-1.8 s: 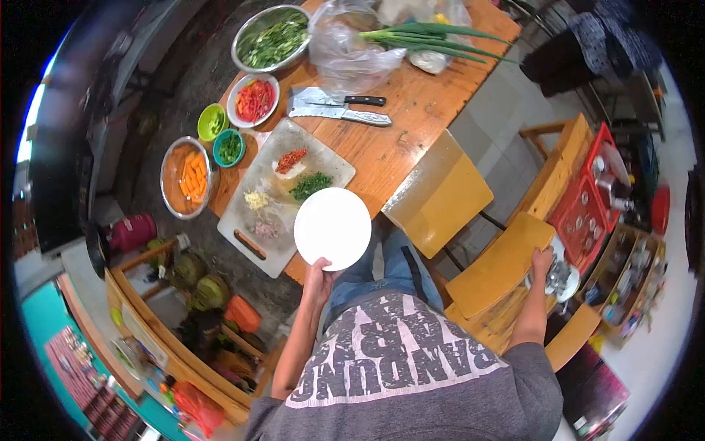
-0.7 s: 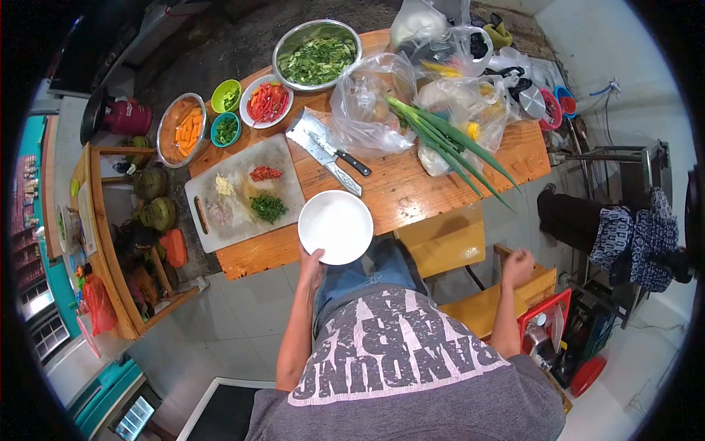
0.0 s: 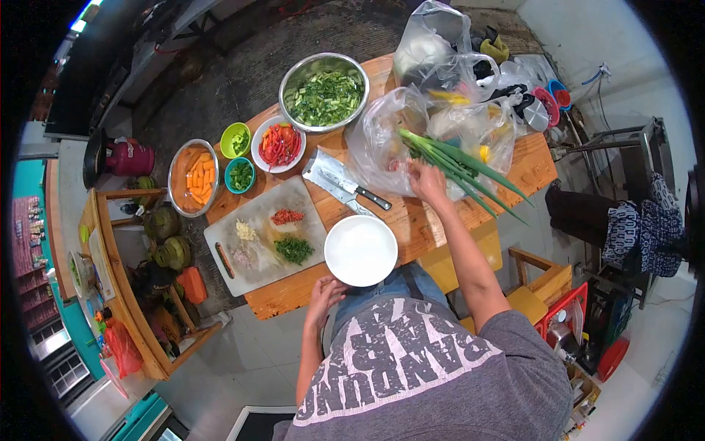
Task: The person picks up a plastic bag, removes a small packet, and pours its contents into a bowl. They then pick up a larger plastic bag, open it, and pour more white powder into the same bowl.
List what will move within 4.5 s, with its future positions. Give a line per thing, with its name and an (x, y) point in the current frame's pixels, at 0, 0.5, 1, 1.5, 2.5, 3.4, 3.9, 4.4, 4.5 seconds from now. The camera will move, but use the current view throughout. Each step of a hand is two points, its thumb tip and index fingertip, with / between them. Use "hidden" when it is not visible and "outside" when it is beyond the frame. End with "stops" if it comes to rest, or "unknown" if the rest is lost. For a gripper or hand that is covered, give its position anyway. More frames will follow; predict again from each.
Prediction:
bunch of green onions: (455, 165) (455, 165) (449, 167) (451, 184) (450, 193) (462, 196) (444, 186) stops
small clear packet of white powder: hidden hidden hidden hidden hidden (507, 145) (457, 272) (381, 313) (359, 313)
left hand: (334, 282)/(332, 277) (333, 273)/(329, 270) (445, 209)/(453, 190) (444, 190)/(455, 180) (449, 183)/(463, 174) (464, 186)/(476, 172) (439, 278)/(446, 264) (372, 328)/(371, 316) (356, 324)/(351, 314)
right hand: (409, 175)/(413, 172) (504, 94)/(505, 101) (462, 196)/(473, 170) (476, 167)/(474, 165) (456, 185)/(459, 181) (530, 138)/(517, 141) (463, 238)/(450, 253) (390, 295)/(392, 284) (369, 314)/(368, 300)

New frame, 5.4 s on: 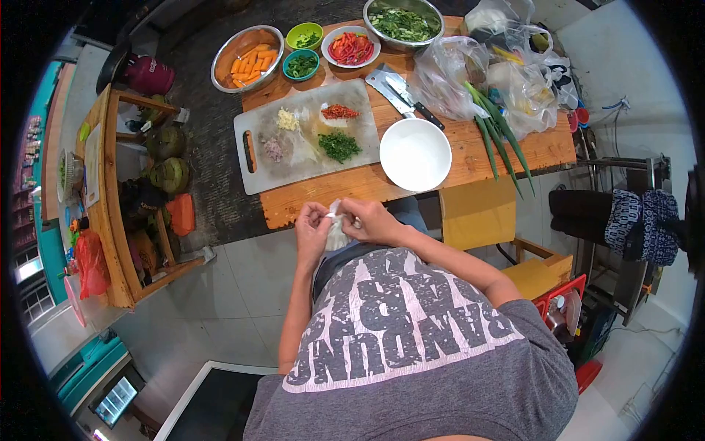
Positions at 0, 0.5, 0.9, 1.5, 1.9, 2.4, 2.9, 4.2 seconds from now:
small clear packet of white powder: (336, 228) (339, 218) (339, 218) (334, 230) (333, 227) (338, 227) (299, 246) (390, 218)
left hand: (330, 216)/(326, 210) (332, 224)/(327, 221) (331, 224)/(326, 220) (328, 220)/(322, 216) (326, 219)/(322, 213) (321, 230)/(320, 223) (314, 249)/(300, 236) (369, 211)/(368, 206)
right hand: (347, 225)/(343, 215) (346, 229)/(336, 218) (339, 227)/(331, 215) (343, 224)/(339, 213) (342, 223)/(335, 215) (340, 213)/(341, 215) (302, 251)/(285, 246) (420, 217)/(419, 210)

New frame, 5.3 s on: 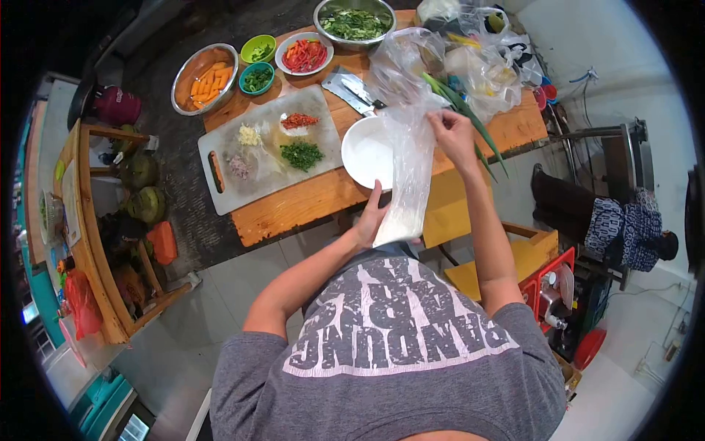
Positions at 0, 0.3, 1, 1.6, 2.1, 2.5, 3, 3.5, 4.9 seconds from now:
small clear packet of white powder: (405, 182) (403, 206) (399, 191) (392, 168) (389, 147) (408, 128) (408, 146) (401, 123) (406, 174)
left hand: (374, 181)/(420, 196) (384, 185)/(430, 200) (369, 165)/(417, 165) (363, 145)/(421, 144) (371, 168)/(352, 140) (376, 131)/(377, 123) (375, 137)/(375, 127) (395, 153)/(382, 117) (375, 143)/(375, 132)
right hand: (426, 117)/(428, 125) (399, 137)/(406, 133) (420, 172)/(420, 153) (425, 162)/(413, 148) (418, 133)/(410, 118) (421, 130)/(436, 101) (410, 147)/(412, 143) (416, 136)/(414, 135) (412, 145)/(414, 124)

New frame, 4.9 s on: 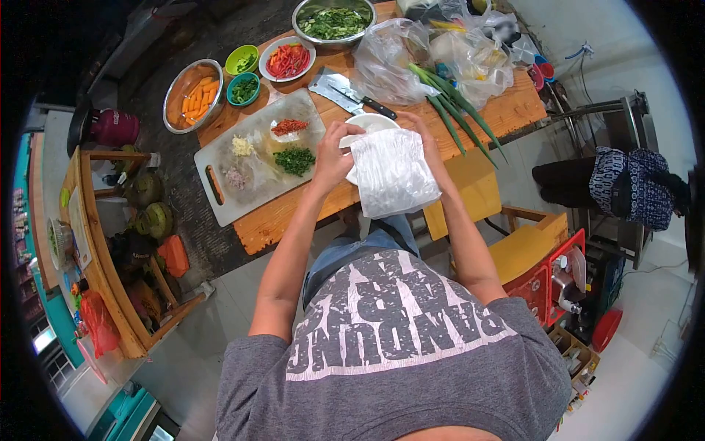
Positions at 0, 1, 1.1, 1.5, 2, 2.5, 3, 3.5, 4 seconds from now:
small clear packet of white powder: (394, 171) (376, 179) (377, 177) (400, 181) (415, 139) (422, 119) (394, 143) (390, 139) hidden
left hand: (359, 142)/(358, 132) (354, 147)/(356, 139) (356, 146)/(357, 137) (361, 152)/(362, 139) (361, 154)/(371, 139) (382, 152)/(374, 139) (380, 148)/(372, 138) (396, 158)/(384, 141) (360, 159)/(350, 151)
right hand: (397, 141)/(398, 119) (394, 156)/(398, 125) (394, 162)/(398, 126) (390, 180)/(386, 153) (417, 130)/(416, 119) (435, 127)/(439, 112) (402, 149)/(402, 130) (397, 154)/(379, 138) (353, 159)/(334, 151)

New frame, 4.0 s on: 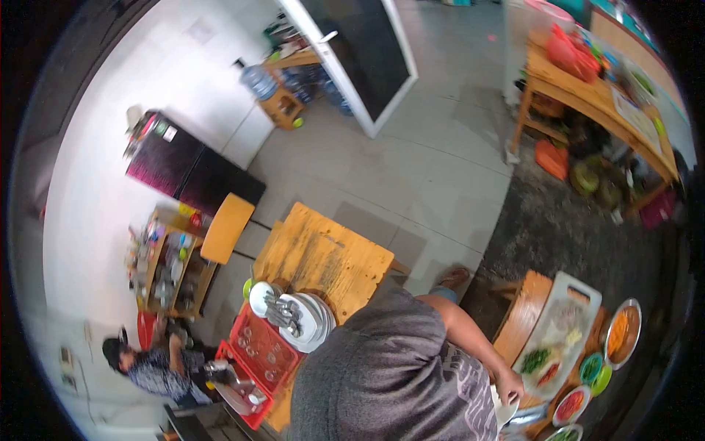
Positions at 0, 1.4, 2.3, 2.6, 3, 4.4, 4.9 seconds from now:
small clear packet of white powder: hidden (607, 117) (595, 52) (595, 52) (595, 52) hidden hidden
left hand: (499, 409)/(507, 406) (591, 92)/(594, 100) (579, 15)/(574, 12) (627, 86)/(632, 87) (564, 159)/(571, 163) (588, 245)/(595, 233) (567, 307)/(585, 301)
right hand: (502, 401)/(516, 396) (608, 117)/(612, 112) (615, 71)/(618, 76) (622, 125)/(616, 126) (625, 239)/(626, 239) (414, 426)/(410, 427) outside

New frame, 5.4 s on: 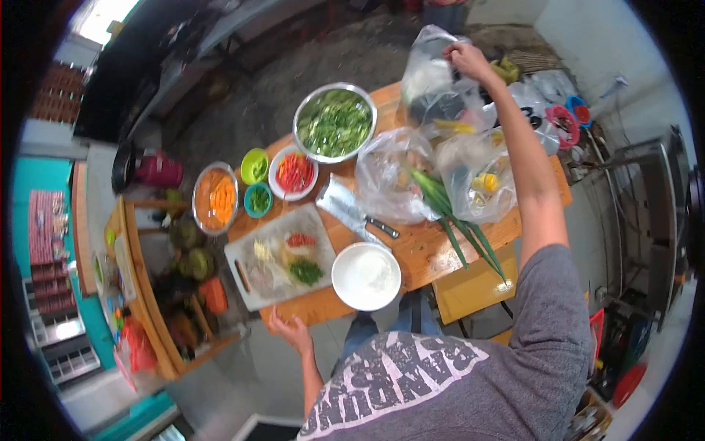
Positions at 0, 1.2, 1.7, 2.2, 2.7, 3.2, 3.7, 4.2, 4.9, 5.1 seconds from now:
white bowl: (366, 277) (364, 300) (366, 299) (367, 296) (362, 293) (362, 290) stops
large knotted bag of white powder: (427, 82) (427, 82) (436, 80) (440, 86) (460, 111) (489, 219) (437, 261) (435, 256) (429, 258) (429, 258)
translucent grey plastic bag: (436, 77) (450, 110) (446, 99) (427, 110) stops
left hand: (294, 317)/(275, 306) (350, 319)/(346, 305) (346, 320)/(340, 302) (346, 316)/(339, 300) (336, 309)/(329, 294) (331, 294)/(317, 278) (419, 273)/(421, 260) (431, 263)/(434, 251) (425, 272)/(431, 252) (411, 272)/(415, 252)
right hand: (453, 54)/(447, 51) (453, 69)/(456, 72) (451, 50)/(457, 57) (465, 49)/(466, 60) (491, 58)/(499, 76) (578, 185)/(576, 215) (456, 262)/(458, 274) (448, 256)/(449, 269) (433, 269)/(443, 229) (429, 260)/(431, 232)

